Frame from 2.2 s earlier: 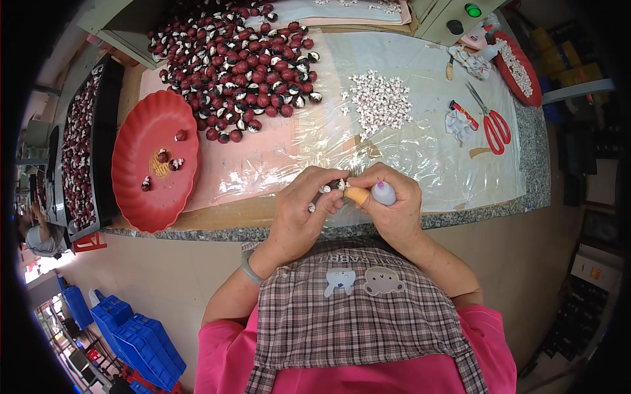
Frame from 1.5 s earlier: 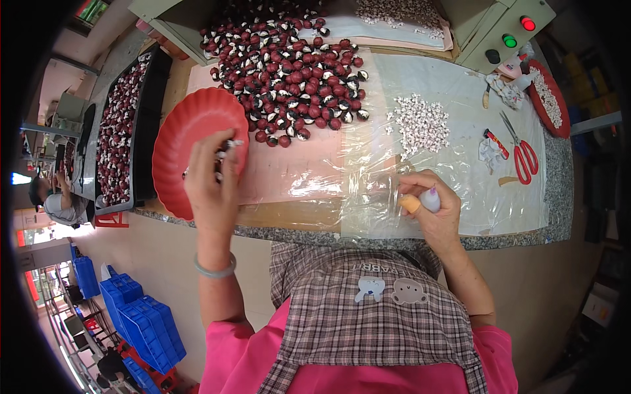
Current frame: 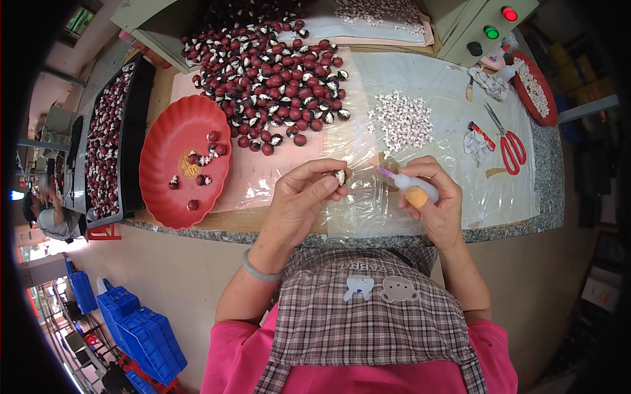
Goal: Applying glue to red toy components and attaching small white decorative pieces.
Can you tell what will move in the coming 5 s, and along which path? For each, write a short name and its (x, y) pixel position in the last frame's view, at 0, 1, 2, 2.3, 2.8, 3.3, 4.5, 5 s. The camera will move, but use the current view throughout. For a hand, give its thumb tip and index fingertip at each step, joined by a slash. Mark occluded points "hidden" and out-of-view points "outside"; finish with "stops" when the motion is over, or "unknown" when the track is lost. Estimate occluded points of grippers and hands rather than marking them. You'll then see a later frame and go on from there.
glue bottle with purple nozzle: (414, 186) (420, 194) (431, 163) (403, 159) (410, 155) (419, 162) (400, 190) (396, 198)
red, black and white toy body: (340, 177) (356, 189) (349, 189) (347, 190) (347, 189) (354, 191) (361, 195) (360, 197)
small white decorative piece: hidden hidden hidden hidden (386, 162) (392, 171) (368, 196) (364, 196)
left hand: (332, 179)/(342, 164) (352, 196)/(357, 177) (344, 194)/(350, 176) (343, 195)/(349, 180) (344, 196)/(349, 179) (350, 195)/(356, 180) (359, 201)/(362, 183) (359, 202)/(361, 186)
right hand: (407, 193)/(404, 172) (409, 200)/(431, 156) (418, 172)/(424, 150) (399, 164)/(400, 153) (391, 167)/(387, 161) (397, 173)/(393, 166) (380, 201)/(376, 192) (374, 201)/(371, 196)

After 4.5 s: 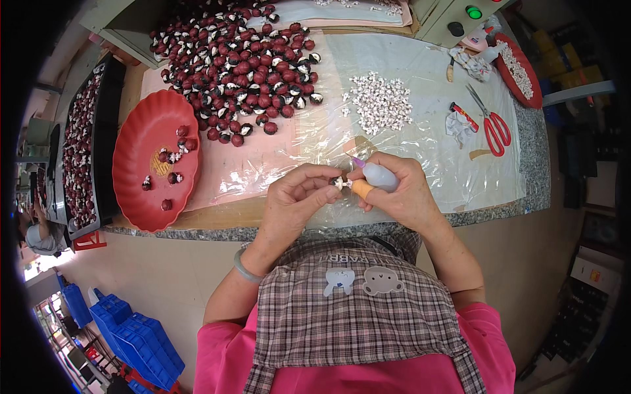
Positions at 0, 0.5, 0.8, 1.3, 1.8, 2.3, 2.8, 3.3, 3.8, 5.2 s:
glue bottle with purple nozzle: (379, 175) (374, 183) (386, 173) (397, 174) (408, 160) (413, 158) (412, 171) (406, 173) (412, 169) (402, 134)
red, black and white toy body: (336, 183) (335, 184) (319, 159) (314, 163) (308, 167) (310, 165) (315, 170) (317, 171) (318, 170) (306, 175)
red, black and white toy body: (315, 98) (315, 98) (315, 98) (313, 75) (323, 150) (328, 163) (337, 169) (338, 171) (336, 170) (328, 171)
small white decorative piece: (344, 183) (340, 183) (323, 160) hidden hidden hidden hidden hidden hidden hidden
left hand: (335, 190)/(337, 170) (335, 190)/(336, 173) (322, 168)/(328, 147) (316, 101)/(326, 87) (307, 146)/(325, 134) (317, 167)/(328, 149) (333, 173)/(336, 158) (335, 176)/(339, 160) (331, 175)/(338, 155) (323, 176)/(333, 156)
right hand: (357, 188)/(353, 179) (350, 188)/(348, 183) (362, 181)/(359, 160) (376, 180)/(372, 162) (409, 163)/(400, 143) (405, 166)/(413, 134) (407, 175)/(419, 137) (395, 178)/(409, 141) (401, 175)/(414, 142) (381, 145)/(378, 138)

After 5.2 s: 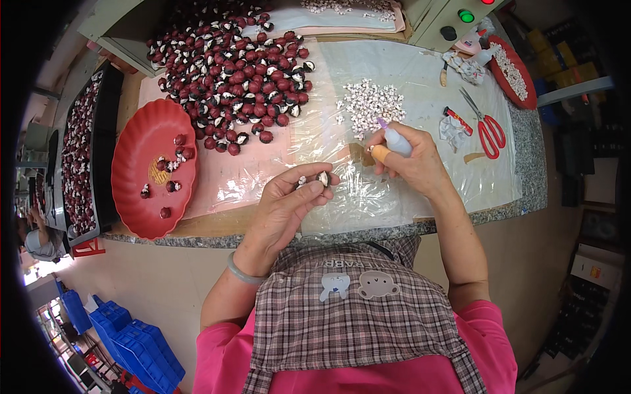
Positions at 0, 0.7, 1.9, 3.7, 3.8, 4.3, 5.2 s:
glue bottle with purple nozzle: (396, 141) (391, 179) (394, 183) (405, 166) (403, 169) (398, 179) (408, 173)
red, black and white toy body: (302, 182) (318, 189) (233, 162) (295, 181) (296, 182) (300, 185) (302, 185)
red, black and white toy body: (323, 178) (337, 184) (242, 156) hidden hidden hidden hidden
red, black and white toy body: (265, 137) (265, 137) (265, 137) (322, 178) (322, 179) (327, 181) (327, 182)
small white decorative piece: (370, 149) (353, 182) hidden hidden hidden hidden hidden
left hand: (319, 184)/(328, 164) (337, 190)/(346, 171) (254, 149)/(255, 139) (313, 178)/(326, 164) (315, 178)/(327, 164) (320, 182)/(331, 166) (322, 184)/(334, 167)
right hand: (376, 152)/(372, 145) (362, 184)/(358, 176) (364, 187)/(363, 172) (387, 178)/(401, 141) (389, 181)/(404, 139) (395, 182)/(404, 142) (401, 179)/(411, 149)

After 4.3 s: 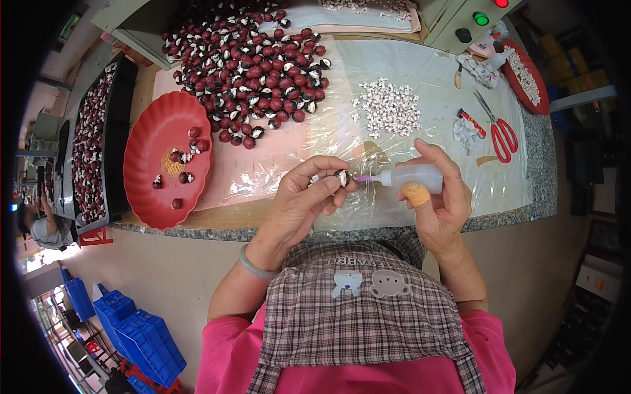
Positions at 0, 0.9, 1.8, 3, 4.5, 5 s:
glue bottle with purple nozzle: (412, 178) (422, 173) (385, 138) (390, 178) (398, 180) (400, 183)
red, black and white toy body: (314, 180) (317, 181) (309, 181) (323, 190) (189, 149) hidden
red, black and white toy body: (342, 177) (341, 178) (334, 179) (347, 182) (197, 146) hidden
left hand: (335, 178)/(346, 163) (336, 180)/(349, 164) (327, 183)/(338, 168) (347, 188)/(352, 172) (190, 150)/(190, 132) (261, 139)/(267, 122)
right hand: (409, 181)/(420, 142) (415, 179)/(425, 149) (382, 143)/(381, 130) (366, 185)/(365, 177) (370, 183)/(371, 176) (372, 186)/(377, 173)

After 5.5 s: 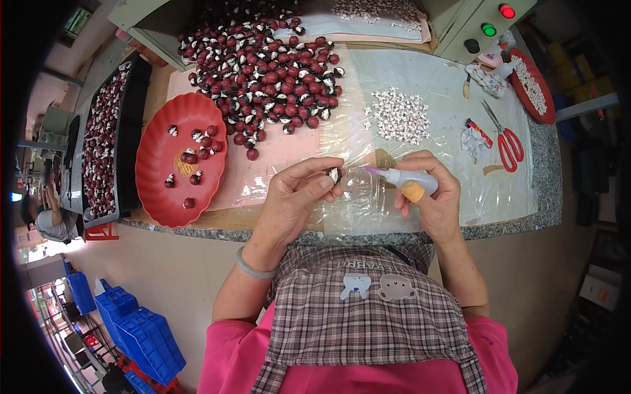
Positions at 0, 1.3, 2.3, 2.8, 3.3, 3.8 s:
glue bottle with purple nozzle: (412, 181) (411, 189) (434, 141) (431, 157) (405, 187) (400, 197)
red, black and white toy body: (334, 174) (348, 187) (351, 187) (352, 187) (360, 190) (361, 194)
small white decorative piece: hidden hidden hidden (401, 162) (369, 191) (367, 193)
left hand: (330, 180)/(338, 161) (346, 191)/(351, 175) unknown
right hand: (403, 184)/(403, 163) (406, 194)/(415, 158) (422, 144)/(426, 131) (406, 162)/(405, 160) (377, 192)/(377, 187) (372, 197)/(374, 194)

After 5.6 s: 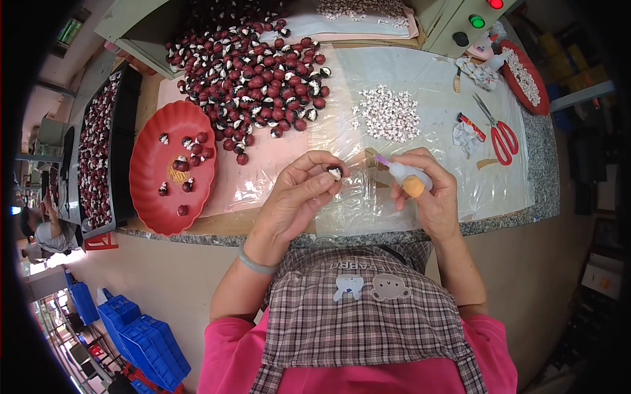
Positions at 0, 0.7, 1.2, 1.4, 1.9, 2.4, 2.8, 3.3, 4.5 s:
glue bottle with purple nozzle: (408, 174) (420, 178) (414, 182) (413, 182) (422, 180) (437, 148) (421, 146) (413, 149) (392, 195)
red, black and white toy body: (334, 172) (347, 178) (350, 181) (350, 182) (350, 181) (347, 180) (354, 181) (355, 177) (351, 192)
left hand: (327, 173)/(338, 157) (341, 180)/(349, 166) (342, 183)/(352, 170) (343, 184)/(351, 170) (342, 184)/(352, 171) (338, 181)/(347, 169) (345, 183)/(354, 172) (350, 177)/(358, 166) (350, 196)/(356, 181)
right hand: (403, 180)/(402, 157) (415, 182)/(427, 143) (405, 186)/(419, 150) (404, 185)/(418, 149) (413, 182)/(428, 151) (421, 150)/(428, 139) (412, 150)/(418, 140) (415, 153)/(412, 139) (365, 197)/(368, 189)

